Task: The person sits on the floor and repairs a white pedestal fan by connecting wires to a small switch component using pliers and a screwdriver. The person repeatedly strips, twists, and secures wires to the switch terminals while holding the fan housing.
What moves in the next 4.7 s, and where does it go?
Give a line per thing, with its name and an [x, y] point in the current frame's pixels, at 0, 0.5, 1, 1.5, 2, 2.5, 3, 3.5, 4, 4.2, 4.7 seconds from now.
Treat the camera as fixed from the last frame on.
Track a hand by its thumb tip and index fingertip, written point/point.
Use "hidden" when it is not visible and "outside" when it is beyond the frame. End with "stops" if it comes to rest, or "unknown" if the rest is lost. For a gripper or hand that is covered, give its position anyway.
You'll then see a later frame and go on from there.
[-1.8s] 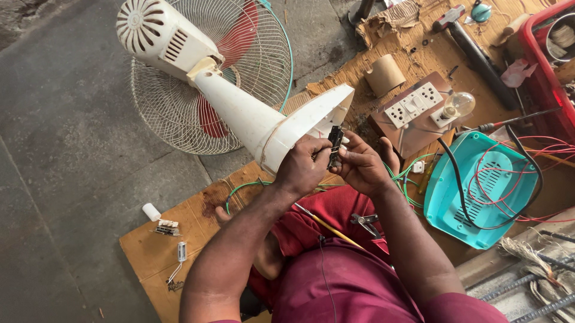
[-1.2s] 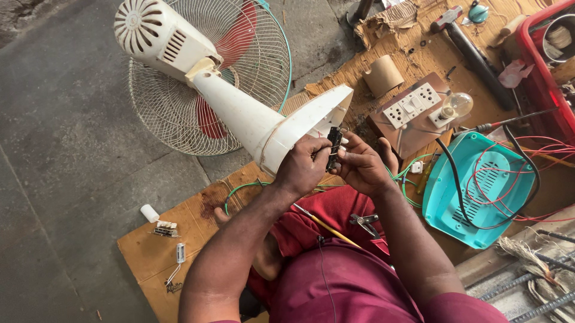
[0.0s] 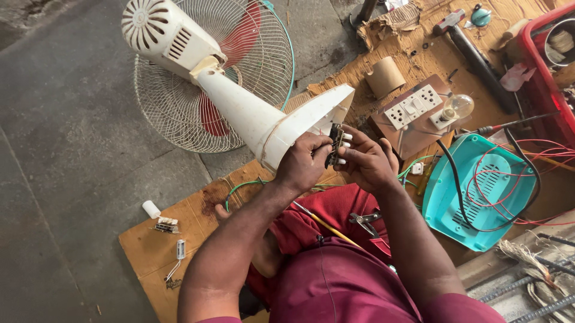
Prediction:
black switch with white push buttons and attached wires: [338, 147] [341, 147] [340, 149] [346, 151] [340, 149] [340, 147] [340, 148] [340, 148] [346, 154] stops
left hand: [329, 148]/[331, 142] [329, 147]/[329, 142] [329, 147]/[330, 139] [339, 148]/[340, 136] [327, 151]/[331, 142] [324, 146]/[322, 139] [325, 146]/[325, 140] [328, 143]/[330, 139] [337, 157]/[338, 143] stops
right hand: [344, 150]/[338, 127] [349, 154]/[343, 125] [349, 155]/[343, 129] [348, 161]/[346, 130] [345, 164]/[344, 129] [346, 157]/[343, 125] [347, 157]/[342, 126] [346, 157]/[340, 127] [348, 171]/[343, 136] [349, 173]/[344, 137] [349, 164]/[345, 140]

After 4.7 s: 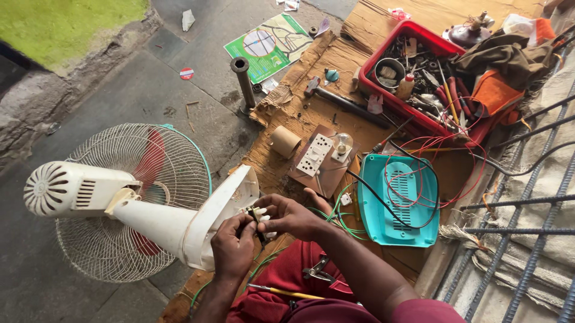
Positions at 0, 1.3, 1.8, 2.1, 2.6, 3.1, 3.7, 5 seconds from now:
black switch with white push buttons and attached wires: [261, 222] [250, 216] [248, 212] [248, 212] [247, 212] [251, 215] stops
left hand: [252, 223]/[250, 218] [236, 222]/[234, 214] [237, 218]/[239, 221] [235, 216]/[237, 216] [236, 217]/[236, 214] [236, 216]/[240, 217] [237, 222]/[235, 221] [243, 230]/[246, 226]
right hand: [261, 226]/[254, 206] [252, 222]/[240, 197] [253, 229]/[239, 197] [252, 227]/[239, 198] [251, 223]/[242, 196] [254, 229]/[244, 204] [255, 233]/[242, 209] [262, 232]/[243, 210]

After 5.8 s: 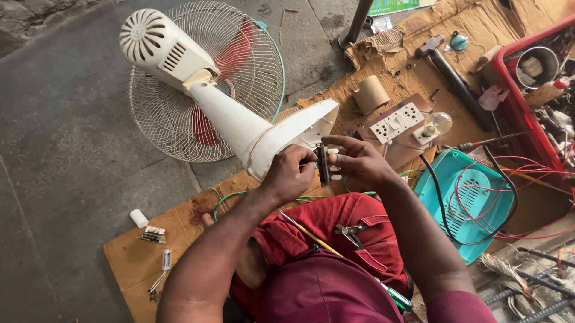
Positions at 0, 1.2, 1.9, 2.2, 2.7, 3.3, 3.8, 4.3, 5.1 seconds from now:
black switch with white push buttons and attached wires: [325, 164] [324, 158] [319, 154] [324, 159] [327, 151] [329, 152] [323, 155] [321, 161] [327, 162]
right hand: [332, 156]/[321, 141] [329, 166]/[325, 147] [323, 168]/[324, 149] [327, 172]/[323, 148] [330, 166]/[326, 137] [327, 168]/[326, 138] [329, 167]/[326, 150] [332, 151]/[321, 143] [333, 174]/[330, 147]

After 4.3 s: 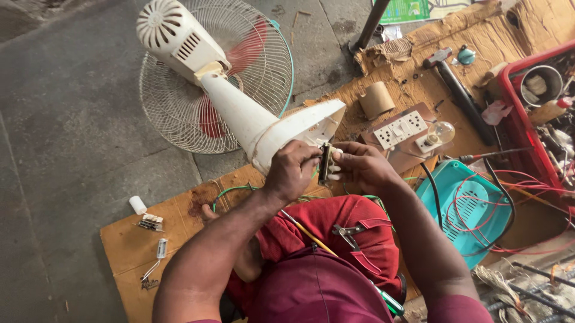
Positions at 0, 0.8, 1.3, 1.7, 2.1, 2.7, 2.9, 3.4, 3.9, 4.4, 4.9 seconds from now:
black switch with white push buttons and attached wires: [328, 163] [332, 165] [332, 169] [334, 167] [328, 174] [328, 178] [329, 180] [327, 178] [328, 169] [327, 167] [327, 172]
left hand: [315, 159]/[318, 153] [324, 162]/[324, 167] [316, 161]/[318, 171] [320, 166]/[319, 169] [320, 171]/[325, 162] [319, 173]/[318, 172] [319, 173]/[317, 175] [315, 173]/[311, 176] [314, 166]/[317, 169] [311, 164]/[309, 173] [312, 168]/[318, 165]
right hand: [339, 154]/[328, 146] [338, 177]/[337, 151] [337, 184]/[335, 157] [337, 180]/[338, 155] [338, 171]/[333, 157] [337, 170]/[331, 162] [338, 171]/[329, 163] [334, 182]/[328, 163] [333, 182]/[330, 157] [333, 181]/[328, 154] [340, 168]/[331, 146]

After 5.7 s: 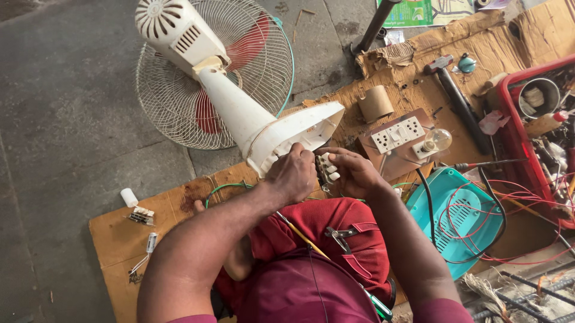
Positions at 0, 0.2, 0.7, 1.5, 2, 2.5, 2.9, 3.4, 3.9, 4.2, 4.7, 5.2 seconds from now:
black switch with white push buttons and attached wires: [326, 169] [326, 169] [324, 165] [325, 163] [325, 163] [324, 162] [326, 162] [305, 163] [309, 161] [304, 161] [309, 161] [310, 160]
red-handled wire stripper pliers: [344, 238] [344, 238] [344, 238] [344, 238] [344, 238] [344, 238] [344, 238] [344, 238] [344, 238] [347, 236] [358, 216] [344, 219]
left hand: [311, 165]/[305, 165] [312, 162]/[304, 163] [310, 159]/[310, 160] [316, 154]/[308, 159] [311, 153]/[312, 156] [313, 153]/[310, 156] [312, 150]/[312, 149] [312, 149]/[311, 142] [312, 147]/[314, 140] [306, 143]/[310, 141] [310, 145]/[315, 146] [311, 145]/[315, 146]
right hand: [334, 158]/[320, 151] [333, 155]/[319, 152] [336, 154]/[326, 146] [334, 157]/[329, 145] [337, 155]/[331, 144] [334, 161]/[330, 144] [338, 156]/[334, 143] [332, 163]/[331, 149] [337, 170]/[338, 159] [356, 232]/[365, 222] [363, 228]/[372, 218] [354, 234]/[345, 208]

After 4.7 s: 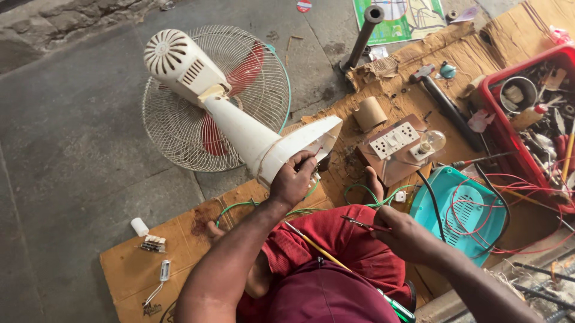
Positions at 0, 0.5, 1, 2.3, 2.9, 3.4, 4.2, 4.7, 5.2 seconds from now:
red-handled wire stripper pliers: [367, 225] [352, 230] [354, 191] [331, 175] [330, 175] [331, 177] [330, 178] [345, 176] [358, 235]
left hand: [314, 161]/[318, 161] [315, 161]/[319, 161] [317, 161]/[319, 163] [319, 165]/[322, 167] [321, 166]/[323, 167] [321, 166]/[323, 167] [330, 182]/[318, 173] [328, 172]/[305, 175] [323, 169]/[324, 166]
right hand: [373, 235]/[381, 225] [364, 244]/[352, 219] [347, 206]/[351, 179] [331, 194]/[338, 167] [334, 195]/[337, 166] [337, 192]/[336, 168] [332, 196]/[330, 171] [329, 191]/[336, 176] [365, 260]/[371, 221]

